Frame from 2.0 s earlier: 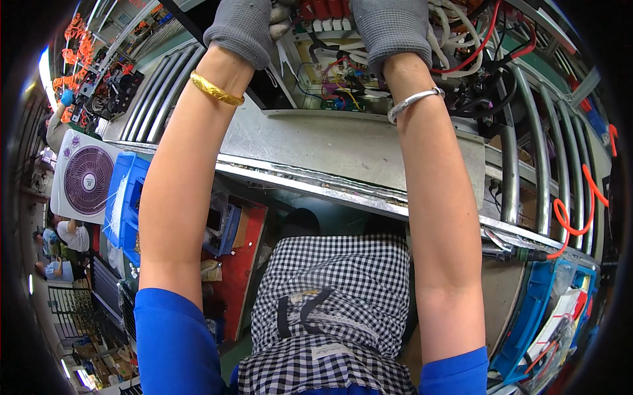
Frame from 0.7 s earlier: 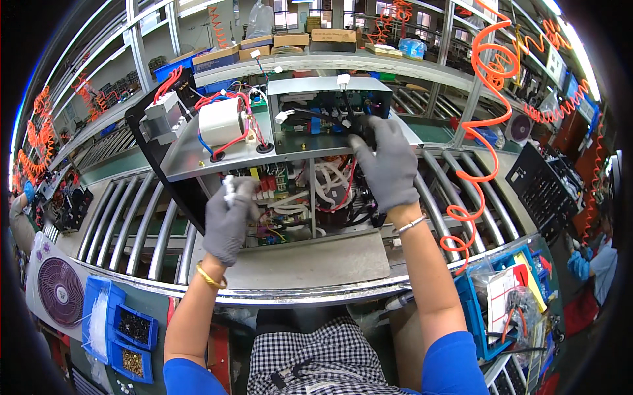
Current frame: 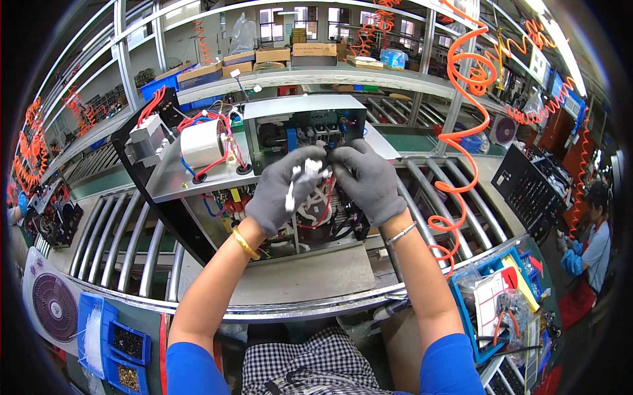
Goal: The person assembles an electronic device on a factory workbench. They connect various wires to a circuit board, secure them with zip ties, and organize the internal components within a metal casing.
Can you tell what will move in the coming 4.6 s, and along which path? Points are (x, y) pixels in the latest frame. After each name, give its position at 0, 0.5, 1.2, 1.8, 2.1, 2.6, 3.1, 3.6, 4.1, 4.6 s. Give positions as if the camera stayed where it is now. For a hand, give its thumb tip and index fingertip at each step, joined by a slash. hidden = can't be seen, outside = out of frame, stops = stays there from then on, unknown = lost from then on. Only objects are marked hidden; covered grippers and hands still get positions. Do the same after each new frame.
bunch of white plastic clips: (300, 175) (315, 215) (310, 166) (310, 141) (318, 147) (283, 151) (290, 167) (295, 184) (289, 180) (244, 152)
black cable bundle with white connectors: (324, 165) (328, 177) (320, 169) (326, 177) (325, 178) (313, 157) (320, 158) (323, 168) (321, 165) (300, 148)
left hand: (316, 177)/(323, 156) (312, 212)/(325, 182) (317, 172)/(311, 161) (318, 151)/(312, 158) (318, 156)/(313, 150) (295, 158)/(295, 147) (302, 175)/(310, 155) (299, 192)/(312, 173) (297, 189)/(307, 169) (270, 151)/(277, 140)
right hand: (338, 165)/(337, 157) (335, 149)/(329, 157) (333, 159)/(325, 155) (327, 163)/(330, 153) (332, 160)/(335, 154) (335, 149)/(343, 151) (336, 147)/(340, 147) (334, 145)/(340, 144) (330, 143)/(341, 145) (334, 157)/(336, 149)

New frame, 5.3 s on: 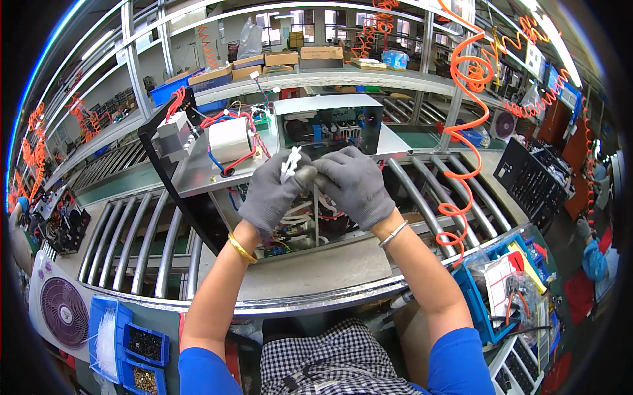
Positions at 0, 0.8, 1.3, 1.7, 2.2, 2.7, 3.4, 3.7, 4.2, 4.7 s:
bunch of white plastic clips: (291, 164) (265, 107) (226, 112) (227, 112) (236, 109) (287, 128) (313, 107) (294, 118) (286, 115) (320, 129)
black cable bundle with white connectors: (313, 162) (308, 124) (300, 131) (295, 129) (303, 125) (315, 129) (340, 120) (324, 127) (330, 133) (341, 144)
left hand: (310, 169)/(306, 168) (285, 107)/(288, 103) (248, 107)/(266, 106) (249, 108)/(267, 109) (261, 108)/(276, 110) (309, 131)/(309, 121) (326, 116)/(327, 113) (307, 124)/(309, 123) (303, 122)/(305, 119) (323, 136)/(323, 131)
right hand: (318, 180)/(318, 167) (316, 156)/(312, 147) (319, 152)/(310, 145) (320, 153)/(306, 143) (317, 154)/(308, 146) (320, 135)/(325, 124) (346, 131)/(354, 124) (331, 136)/(342, 131) (352, 176)/(356, 174) (349, 188)/(354, 190)

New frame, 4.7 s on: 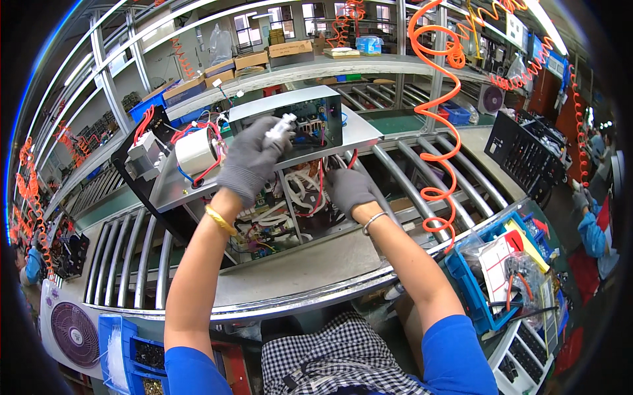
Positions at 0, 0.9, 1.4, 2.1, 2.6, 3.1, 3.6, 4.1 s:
bunch of white plastic clips: (280, 128) (273, 124) (221, 98) (223, 101) (224, 100) (220, 101) (219, 104) (205, 101)
black cable bundle with white connectors: (309, 139) (303, 129) (277, 119) (287, 118) (287, 118) (299, 125) (293, 130) (284, 132)
left hand: (282, 135)/(284, 130) (292, 121)/(296, 121) (236, 99)/(239, 91) (234, 105)/(246, 102) (234, 106)/(245, 104) (230, 108)/(243, 107) (231, 110)/(244, 109) (219, 106)/(234, 102)
right hand: (326, 182)/(332, 184) (303, 135)/(302, 125) (297, 122)/(303, 120) (293, 116)/(306, 115) (289, 114)/(300, 112) (316, 165)/(317, 145) (280, 177)/(271, 153) (277, 175)/(266, 157)

